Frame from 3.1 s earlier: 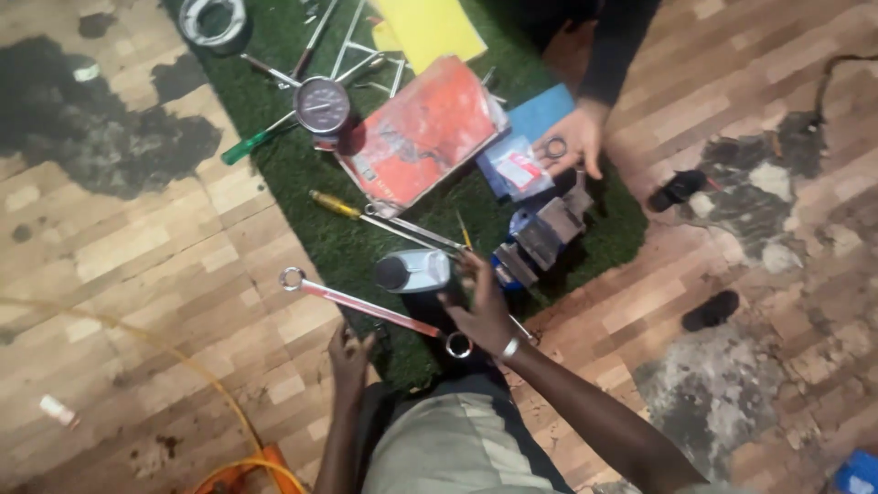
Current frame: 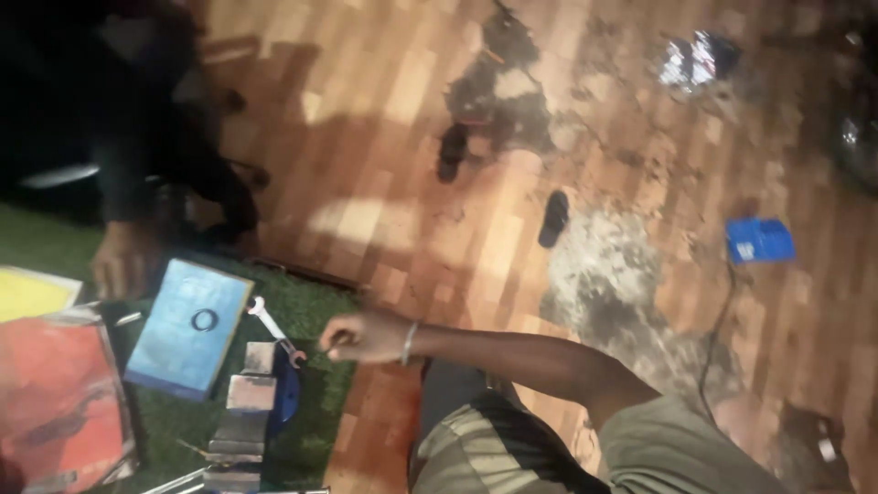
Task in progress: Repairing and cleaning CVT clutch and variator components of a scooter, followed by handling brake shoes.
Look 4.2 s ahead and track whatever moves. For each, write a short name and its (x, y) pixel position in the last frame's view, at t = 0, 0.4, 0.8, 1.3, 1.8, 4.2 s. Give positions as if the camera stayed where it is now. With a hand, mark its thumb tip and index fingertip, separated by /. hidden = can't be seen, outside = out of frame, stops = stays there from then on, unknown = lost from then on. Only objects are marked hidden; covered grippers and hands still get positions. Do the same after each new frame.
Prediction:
clear plastic bag of small parts: hidden hidden (270, 319) (324, 381) (408, 456) outside
right hand: (334, 357)/(328, 348) (297, 194)/(296, 198) (201, 132)/(182, 115) (229, 153)/(184, 145) (233, 150)/(212, 133) outside

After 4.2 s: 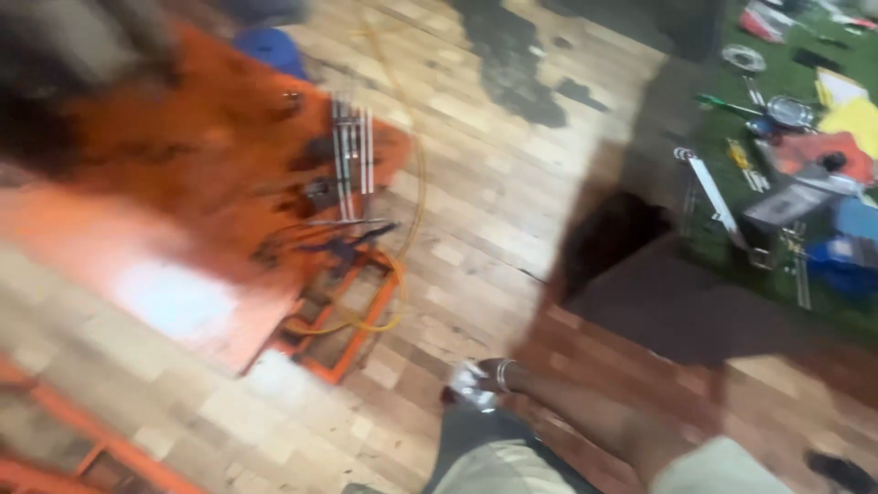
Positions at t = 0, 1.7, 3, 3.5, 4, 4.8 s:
clear plastic bag of small parts: (471, 384) (116, 373) outside outside outside outside
right hand: (471, 388)/(477, 374) (102, 372)/(97, 377) outside outside outside outside

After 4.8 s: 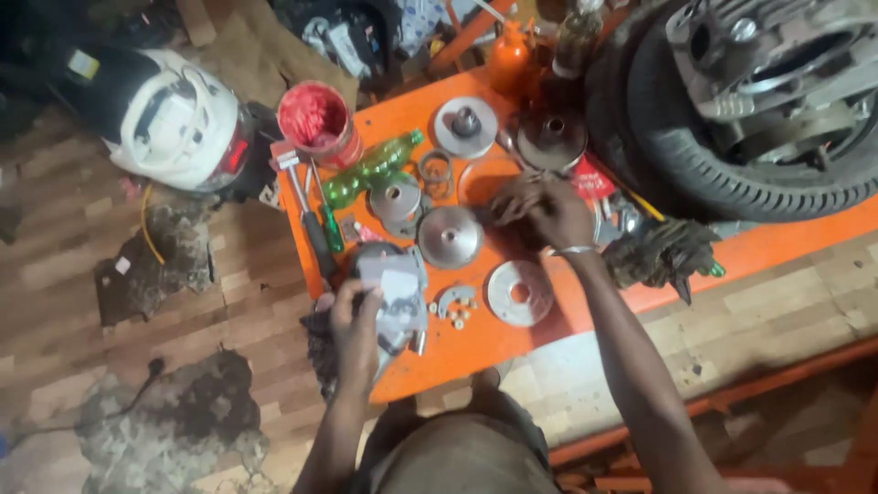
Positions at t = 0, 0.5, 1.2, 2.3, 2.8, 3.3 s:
clear plastic bag of small parts: (395, 295) (368, 235) (367, 216) stops
reddish-brown checked rag: (524, 203) (725, 205) (522, 282) (479, 242) (397, 232) (419, 226)
round silver plate with center hole: (519, 292) (519, 292) (519, 292) (519, 292) (502, 270) (507, 263)
left hand: (378, 290)/(378, 287) (348, 244)/(331, 232) (518, 347)/(523, 313) (446, 279)/(436, 240) (381, 268)/(366, 237) (391, 281)/(376, 255)
right hand: (540, 204)/(540, 187) (766, 231)/(775, 193) (520, 252)/(497, 255) (460, 300)/(474, 258) (487, 300)/(508, 273) (485, 293)/(521, 258)

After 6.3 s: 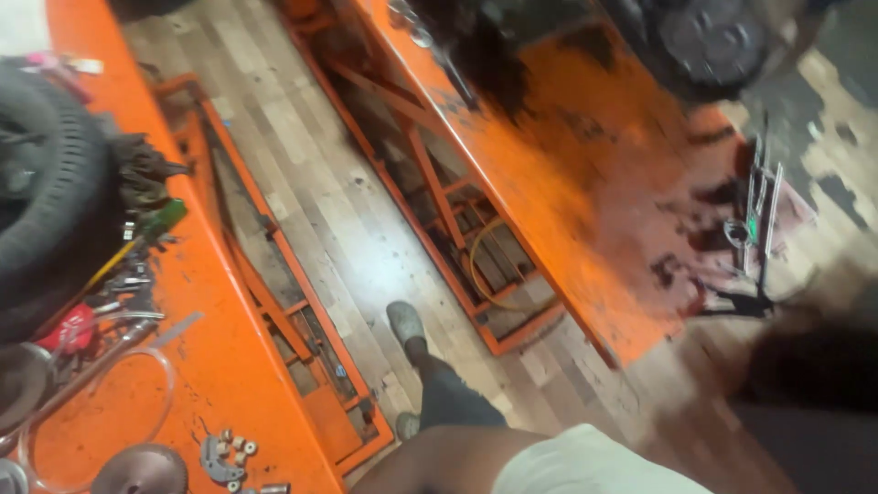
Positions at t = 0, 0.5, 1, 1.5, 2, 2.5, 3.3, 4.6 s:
round silver plate with center hole: hidden hidden hidden outside outside (243, 417) outside outside

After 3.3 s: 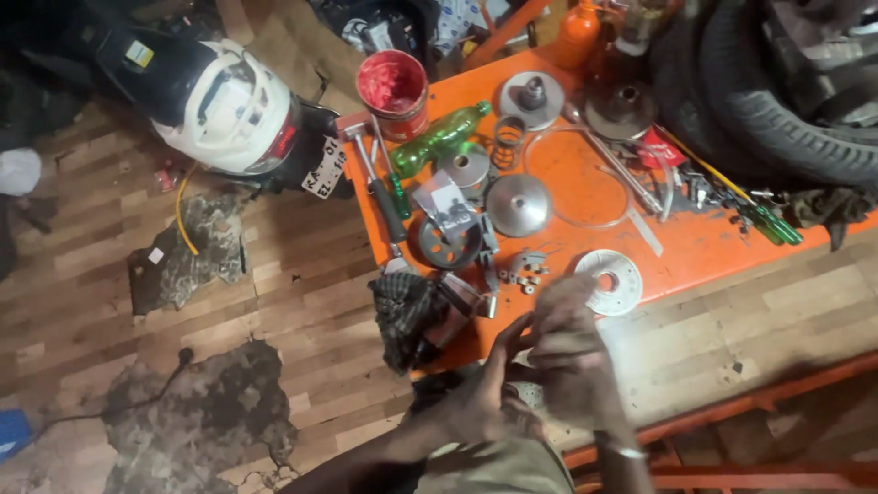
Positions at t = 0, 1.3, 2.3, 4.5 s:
reddish-brown checked rag: (556, 343) (536, 313) stops
left hand: (542, 420)/(525, 316) outside outside unknown
right hand: (543, 347)/(544, 325) outside outside outside

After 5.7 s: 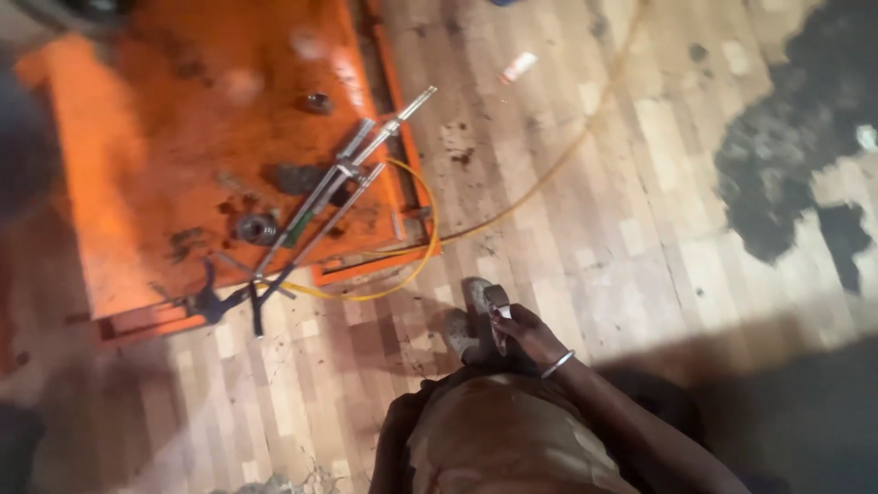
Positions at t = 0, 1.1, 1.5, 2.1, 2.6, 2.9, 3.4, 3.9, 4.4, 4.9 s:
pair of brake shoes: (499, 324) (280, 314) (53, 397) (4, 353) outside outside outside outside outside outside
left hand: (428, 383)/(426, 402) (276, 393)/(248, 343) (97, 441)/outside outside outside outside outside outside outside outside
right hand: (498, 320)/(494, 323) (294, 362)/(284, 339) (108, 426)/(104, 375) (30, 345)/(36, 305) outside outside/(8, 428) outside outside outside (6, 279)/(37, 259)

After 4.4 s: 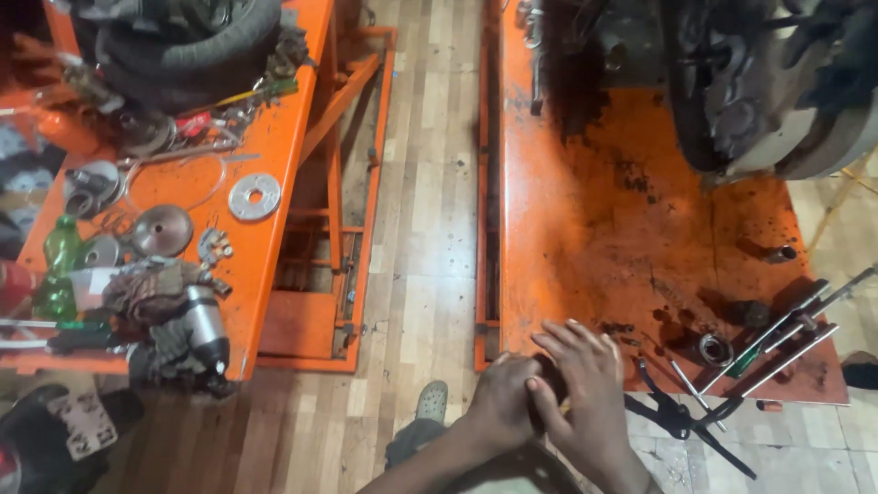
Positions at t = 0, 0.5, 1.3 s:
pair of brake shoes: (543, 384) (546, 340) (535, 354)
left hand: (554, 403)/(550, 383) (543, 356)/(532, 329) (541, 350)/(540, 338)
right hand: (539, 375)/(549, 330) (573, 344)/(565, 326) (531, 353)/(548, 308)

